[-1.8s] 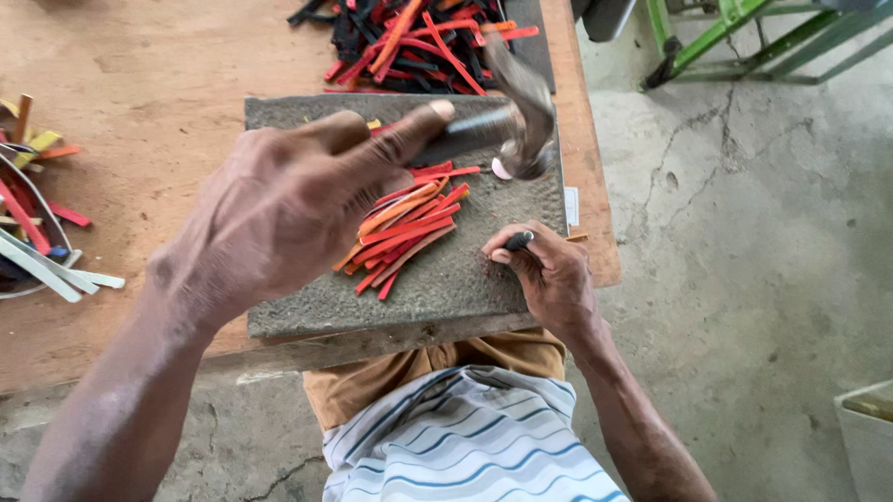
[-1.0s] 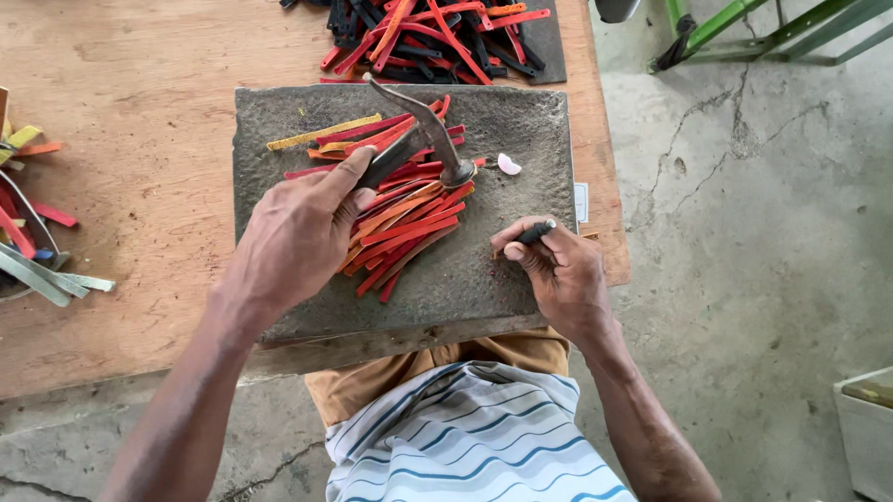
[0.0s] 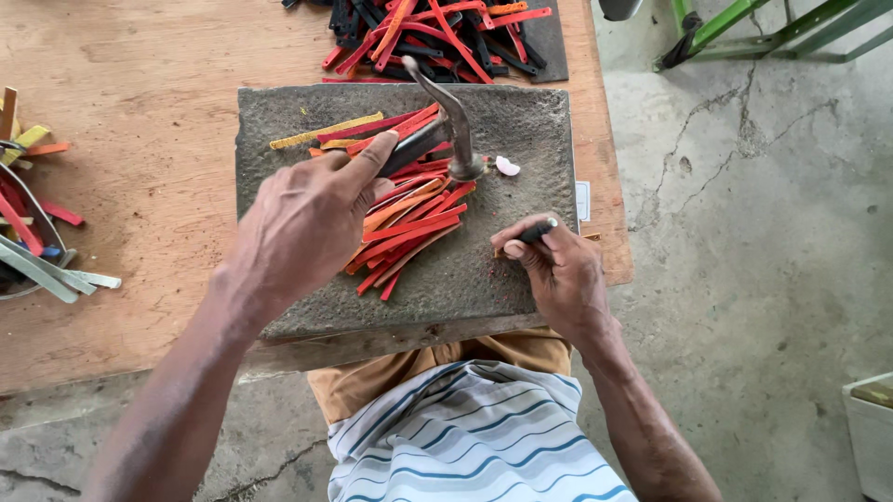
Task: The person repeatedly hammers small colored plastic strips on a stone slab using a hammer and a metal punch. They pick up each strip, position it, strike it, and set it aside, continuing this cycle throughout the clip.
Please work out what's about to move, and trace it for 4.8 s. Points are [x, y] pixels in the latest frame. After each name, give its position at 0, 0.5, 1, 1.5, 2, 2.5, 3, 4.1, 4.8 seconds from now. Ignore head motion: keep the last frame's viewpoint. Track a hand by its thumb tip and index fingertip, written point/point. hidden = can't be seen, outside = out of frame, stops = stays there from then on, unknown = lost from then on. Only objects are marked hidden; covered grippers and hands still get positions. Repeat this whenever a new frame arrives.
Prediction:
metal hammer: [398, 156] [366, 179] stops
black metal hole punch: [536, 230] [577, 223] [600, 247] [569, 178] [552, 168] [564, 151] [618, 173] [575, 231] [552, 235]
tan strip: [546, 245] [529, 244] [565, 200] [450, 36] stops
red strip: hidden hidden hidden hidden [485, 230] [498, 242] [509, 248] [515, 247] [522, 256]
red strip: hidden hidden hidden hidden hidden hidden [504, 199] [476, 194] [476, 194]
left hand: [389, 184]/[390, 133] [449, 209]/[449, 198] [487, 208]/[516, 200] [443, 220]/[450, 213] [457, 229]/[472, 231] [463, 264]/[474, 251] [475, 226]/[490, 197] [501, 268]/[511, 210] [492, 266]/[498, 210]
right hand: [508, 240]/[507, 237] [557, 231]/[552, 222] [578, 250]/[578, 239] [545, 184]/[547, 171] [527, 175]/[531, 164] [540, 154]/[537, 154] [591, 176]/[594, 166] [554, 237]/[552, 228] [532, 242]/[534, 231]

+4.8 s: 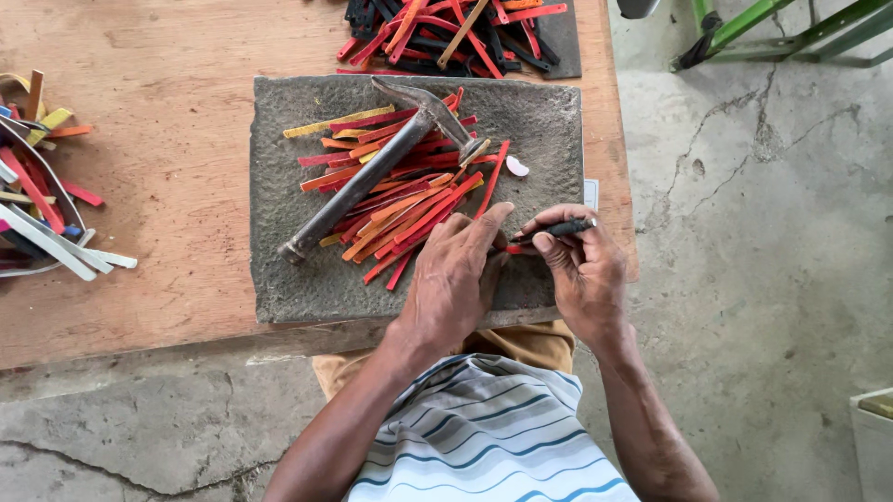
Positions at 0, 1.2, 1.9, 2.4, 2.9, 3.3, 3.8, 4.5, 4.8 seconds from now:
metal hammer: [371, 172] [371, 172] [376, 166] [375, 153] [379, 148] [433, 179] [433, 193] [448, 153] [448, 202]
black metal hole punch: [558, 230] [546, 235] [530, 243] [527, 245] [523, 241] stops
red strip: [527, 250] [525, 247] [542, 246] stops
left hand: [497, 259]/[505, 203] [466, 248]/[465, 197] [381, 191]/[362, 169] [377, 170]/[357, 167] [379, 170]/[367, 143] [409, 215]/[474, 124] [417, 217]/[487, 158] [409, 181]/[484, 123] [429, 218]/[490, 188]
right hand: [538, 237]/[541, 225] [524, 239]/[525, 232] [506, 248]/[509, 239] [502, 254]/[506, 240] [503, 250]/[502, 239] stops

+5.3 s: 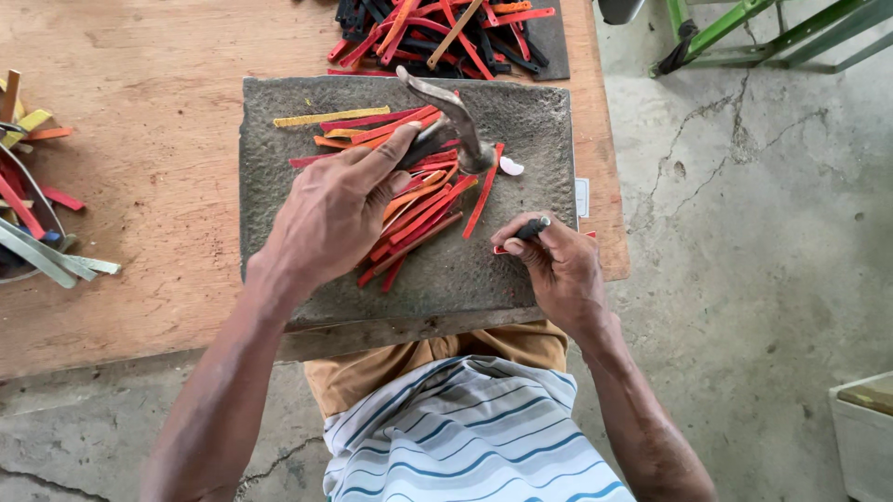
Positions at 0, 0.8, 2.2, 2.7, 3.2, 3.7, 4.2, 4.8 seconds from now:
metal hammer: [398, 158] [375, 147] [360, 163] stops
black metal hole punch: [530, 229] [533, 222] [595, 218] [570, 231] [547, 227] [543, 228] [539, 237] [528, 237]
red strip: [543, 243] [528, 246] [535, 241] [530, 250] stops
left hand: [408, 175]/[412, 116] [368, 143]/[366, 137] [490, 252]/[514, 188] [500, 258]/[516, 198] [498, 277]/[493, 188] [482, 272]/[475, 195] [444, 225]/[429, 169] [351, 163]/[349, 157]
right hand: [506, 240]/[503, 239] [531, 232]/[530, 226] [576, 227]/[582, 212] [549, 240]/[552, 229] [526, 234]/[526, 227] [521, 235]/[519, 227] [515, 243]/[514, 231] [505, 245]/[506, 234]

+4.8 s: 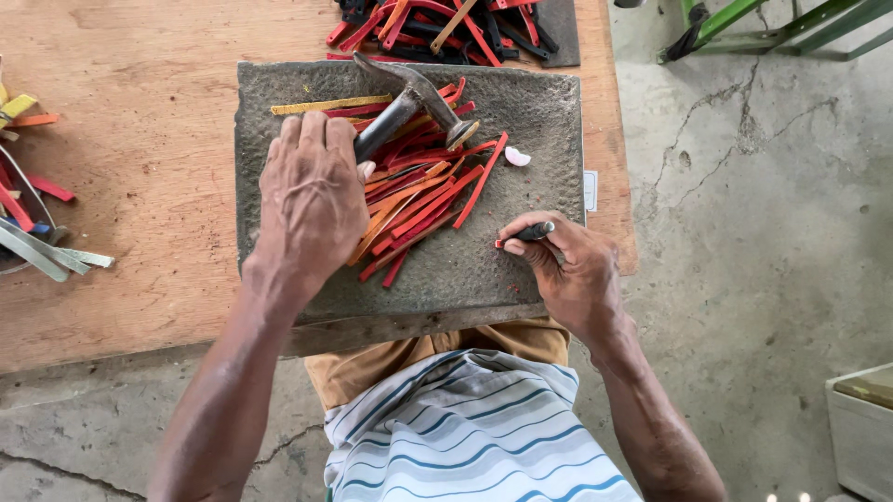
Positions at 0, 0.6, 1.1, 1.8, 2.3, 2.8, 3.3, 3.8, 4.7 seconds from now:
metal hammer: [361, 148] [411, 140] [444, 150] [477, 160] [395, 140] [386, 136] [361, 149] stops
black metal hole punch: [532, 233] [525, 230] [529, 231] [528, 230] [532, 230] [554, 220] [595, 226] [591, 216] [625, 211]
red strip: [530, 244] [551, 243] [552, 246] [552, 242] [552, 243] [536, 241] [547, 238] [545, 40] [476, 6]
red strip: [483, 181] [483, 181] [483, 181] [483, 181] [483, 181] [483, 181] [483, 181] [483, 181] [555, 242]
left hand: [348, 154]/[346, 147] [365, 162]/[378, 148] [421, 178]/[484, 123] [429, 198]/[497, 125] [394, 156]/[393, 107] [369, 147]/[388, 97] [492, 249]/[524, 220] [468, 100]/[485, 63] [514, 253]/[509, 233]
right hand: [507, 241]/[509, 230] [505, 239]/[505, 235] [505, 240]/[504, 241] [507, 240]/[505, 238] [509, 240]/[509, 237] [531, 227]/[529, 223] [568, 227]/[574, 218] [564, 220]/[569, 213] [605, 215]/[604, 203]

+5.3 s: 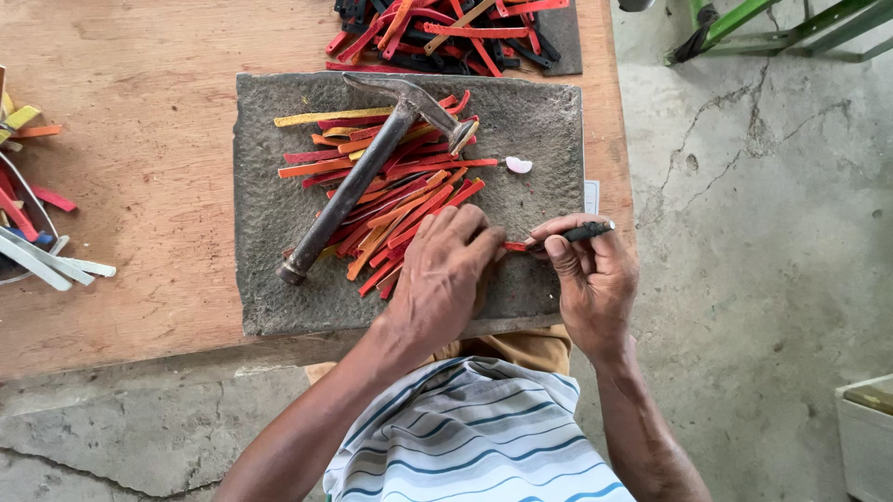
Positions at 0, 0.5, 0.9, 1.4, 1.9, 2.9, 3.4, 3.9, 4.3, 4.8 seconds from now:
metal hammer: [359, 177] [359, 177] [359, 177] [359, 177] [359, 177] [355, 157] [429, 198] [452, 116] [433, 151] [411, 152]
black metal hole punch: [575, 234] [571, 228] [548, 232] [547, 233] [542, 235] [527, 237] stops
red strip: [522, 247] [521, 247] [514, 244] [512, 249] [515, 248] [520, 250] [529, 251] [537, 253] [544, 253] [531, 254]
left hand: [489, 259]/[503, 235] [486, 268]/[498, 247] [494, 259]/[498, 239] [490, 259]/[495, 240] [435, 239]/[440, 214] [350, 186]/[334, 179] [399, 222]/[435, 160] [410, 181]/[413, 113] [398, 184]/[438, 121] [378, 181]/[406, 131]
right hand: [549, 238]/[549, 232] [545, 231]/[546, 224] [523, 241]/[528, 226] [521, 242]/[526, 228] [516, 245]/[520, 234] [502, 248]/[500, 232] [499, 246]/[499, 240] stops

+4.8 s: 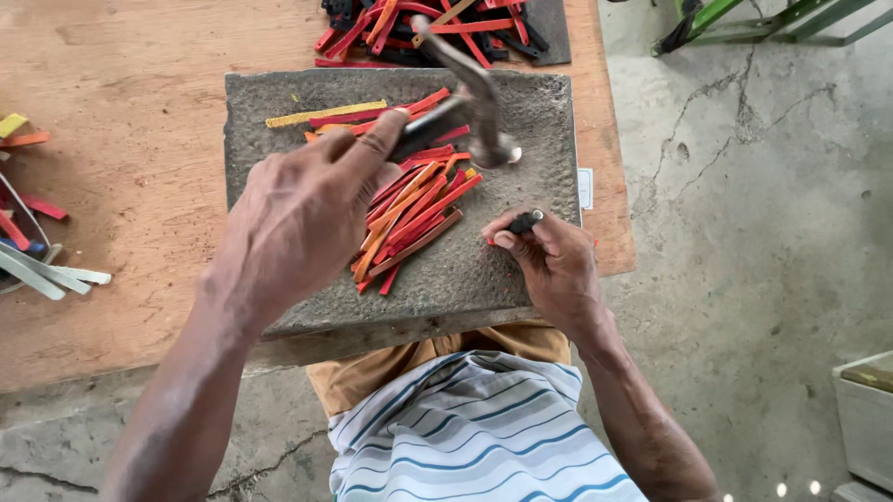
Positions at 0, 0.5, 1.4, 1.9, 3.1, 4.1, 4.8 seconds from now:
metal hammer: [405, 142] [343, 149] [343, 149] [343, 149] [407, 144] [338, 149] [330, 145]
black metal hole punch: [523, 222] [560, 210] [604, 212] [550, 221] [515, 226] [535, 213] [527, 215]
red strip: [527, 241] [523, 240] [541, 231] [521, 235] [539, 230] stops
left hand: [372, 172]/[398, 121] [511, 257]/[509, 219] [530, 240]/[520, 227] [448, 220]/[445, 192] [375, 185]/[397, 132] [386, 170]/[380, 124] [412, 196]/[401, 159]
right hand: [496, 238]/[495, 231] [529, 219]/[531, 205] [574, 217]/[578, 204] [526, 231]/[527, 219] [490, 236]/[489, 232] [507, 224]/[502, 219] [500, 229]/[497, 220]

